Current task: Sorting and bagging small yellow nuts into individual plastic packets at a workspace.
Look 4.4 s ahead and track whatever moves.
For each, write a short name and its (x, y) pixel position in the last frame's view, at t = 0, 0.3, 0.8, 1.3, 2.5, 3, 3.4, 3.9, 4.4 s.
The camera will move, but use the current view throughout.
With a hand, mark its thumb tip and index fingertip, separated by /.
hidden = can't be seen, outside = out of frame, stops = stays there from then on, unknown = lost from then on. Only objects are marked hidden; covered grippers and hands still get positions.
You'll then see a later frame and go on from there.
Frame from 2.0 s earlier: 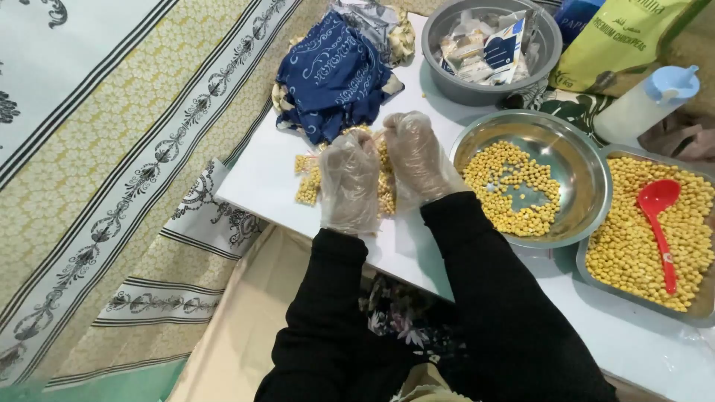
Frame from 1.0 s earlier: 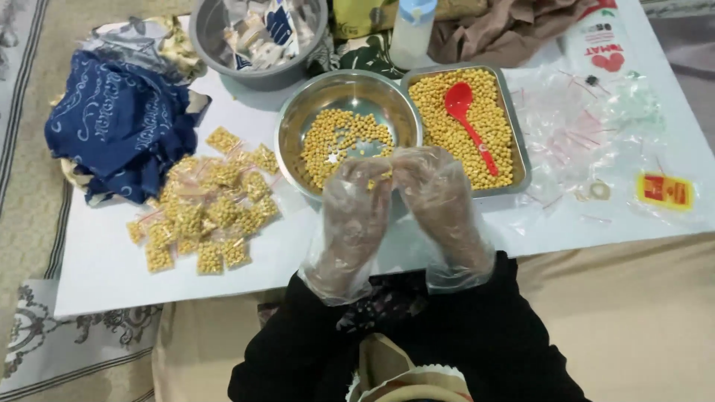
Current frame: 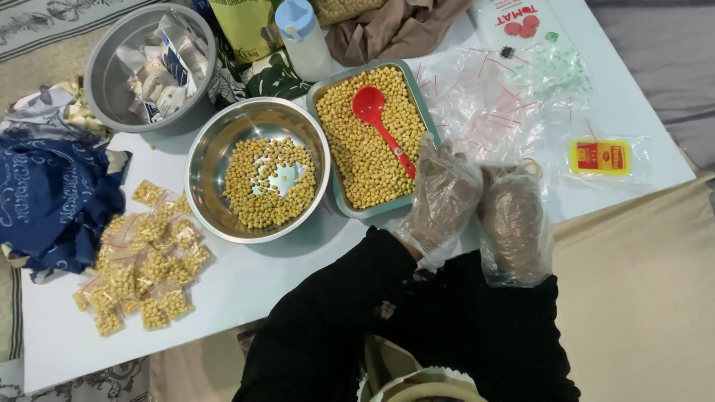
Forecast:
left hand: (469, 176)/(465, 172) (481, 174)/(466, 167) (480, 179)/(463, 179) (465, 164)/(467, 159) (182, 197)/(182, 194) (195, 189)/(190, 203) (185, 186)/(183, 209) (189, 184)/(187, 202) (181, 183)/(178, 199)
right hand: (469, 186)/(461, 182) (469, 186)/(459, 189) (480, 175)/(472, 192) (517, 164)/(523, 154) (215, 180)/(197, 162) (205, 181)/(195, 173) (206, 180)/(201, 163) (204, 185)/(214, 180) (206, 181)/(209, 155)

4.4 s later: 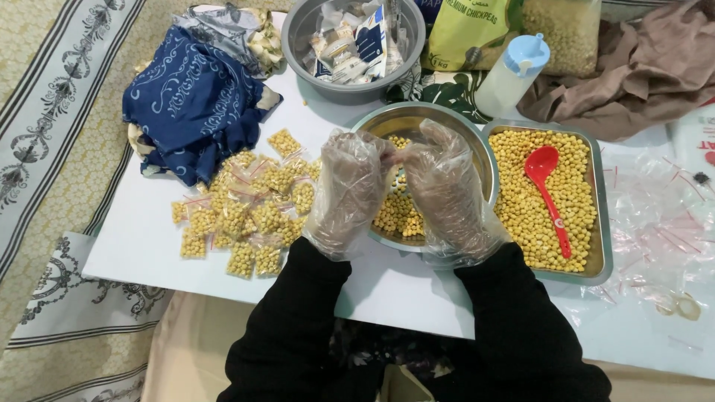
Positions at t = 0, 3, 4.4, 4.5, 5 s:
small clear zip packet: (398, 156) (402, 172) stops
left hand: (412, 147)/(393, 159) (404, 181)/(399, 155) (425, 166)/(404, 172) (419, 177)/(405, 172) (409, 170)/(402, 160)
right hand: (404, 153)/(426, 133) (442, 186)/(422, 173) (414, 169)/(413, 170) (412, 167)/(405, 159) (431, 163)/(421, 154)

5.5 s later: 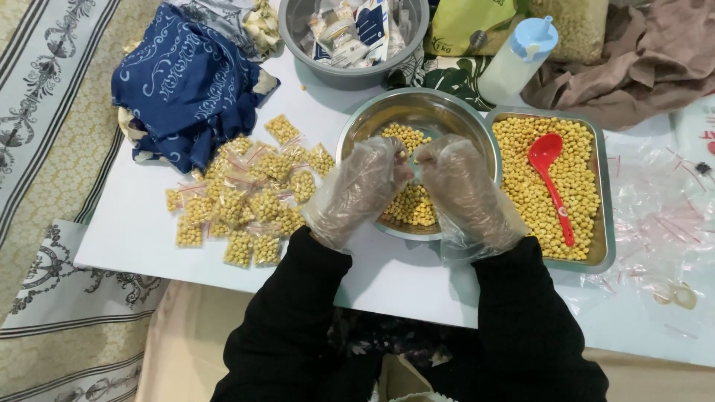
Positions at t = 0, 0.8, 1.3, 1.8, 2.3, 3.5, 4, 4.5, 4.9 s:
left hand: (413, 159)/(397, 154) (417, 163)/(404, 164) (418, 165)/(400, 170) (418, 167)/(406, 163) (407, 167)/(400, 170) (425, 172)/(407, 174) (405, 171)/(398, 165) (424, 172)/(406, 174) (421, 171)/(403, 170)
right hand: (405, 166)/(408, 164) (423, 161)/(417, 165) (419, 183)/(416, 170) (414, 159)/(422, 156) (416, 194)/(415, 176) (416, 171)/(411, 166) (410, 194)/(431, 174) (407, 168)/(408, 161) (408, 158)/(422, 155)

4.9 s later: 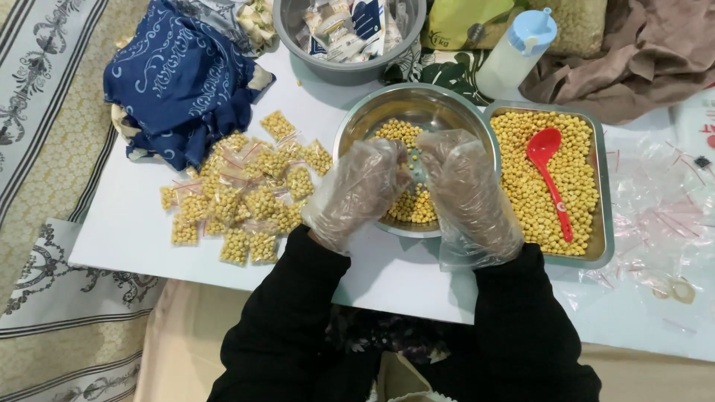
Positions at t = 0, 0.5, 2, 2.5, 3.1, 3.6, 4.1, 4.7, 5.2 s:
left hand: (420, 165)/(401, 164) (399, 168)/(398, 158) (419, 175)/(415, 163) (412, 173)/(404, 157) (425, 177)/(411, 170) (406, 162)/(397, 154) (431, 167)/(410, 164) (409, 169)/(405, 159) (417, 169)/(406, 165)
right hand: (407, 152)/(421, 149) (427, 190)/(423, 181) (394, 176)/(390, 157) (462, 168)/(449, 161) (401, 165)/(400, 153) (418, 193)/(413, 175) (418, 163)/(407, 158) (420, 167)/(413, 165) (419, 179)/(414, 171)

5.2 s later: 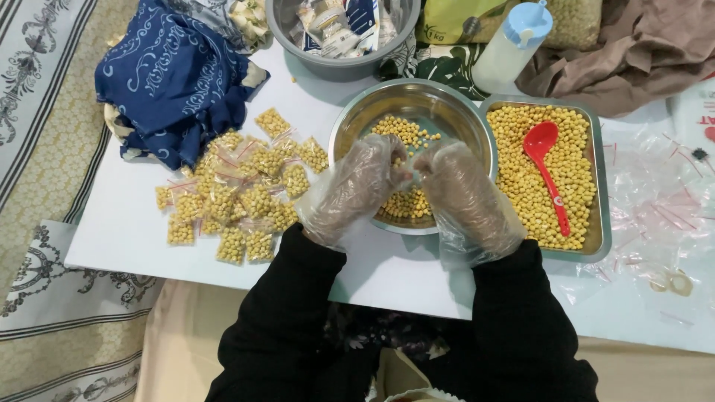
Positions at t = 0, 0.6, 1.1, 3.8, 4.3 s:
left hand: (415, 167)/(405, 163) (437, 175)/(428, 158) (430, 182)/(423, 156) (409, 165)/(396, 162) (411, 170)/(408, 165)
right hand: (418, 177)/(412, 169) (400, 173)/(394, 144) (418, 150)/(414, 145) (417, 157)/(414, 156) (411, 161)/(397, 134)

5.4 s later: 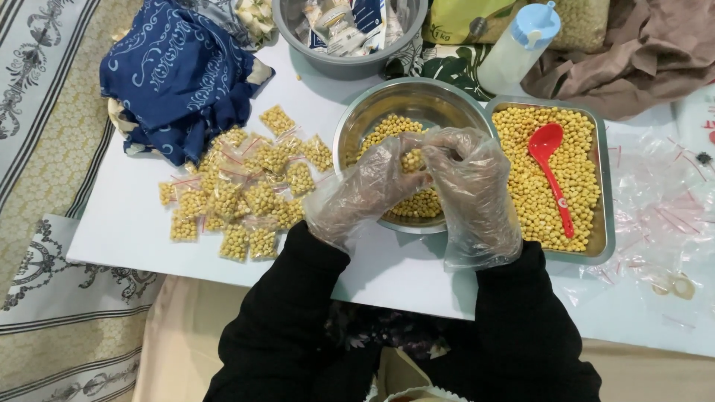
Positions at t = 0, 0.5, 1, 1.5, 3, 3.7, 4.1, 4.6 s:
small clear zip packet: (413, 159) (399, 147) (406, 170) (410, 167) (414, 156) (421, 151) (424, 140) (413, 146)
left hand: (438, 179)/(441, 148) (396, 154)/(408, 152) (419, 159)/(390, 161) (419, 177)/(400, 173) (410, 140)/(420, 145) (429, 165)/(430, 149) (426, 162)/(422, 151) (428, 156)/(424, 150)
right hand: (417, 145)/(421, 147) (436, 165)/(438, 162) (428, 173)/(426, 175) (424, 160)/(414, 145) (412, 143)/(415, 158) (434, 130)/(432, 148) (449, 126)/(448, 147) (430, 134)/(429, 148)

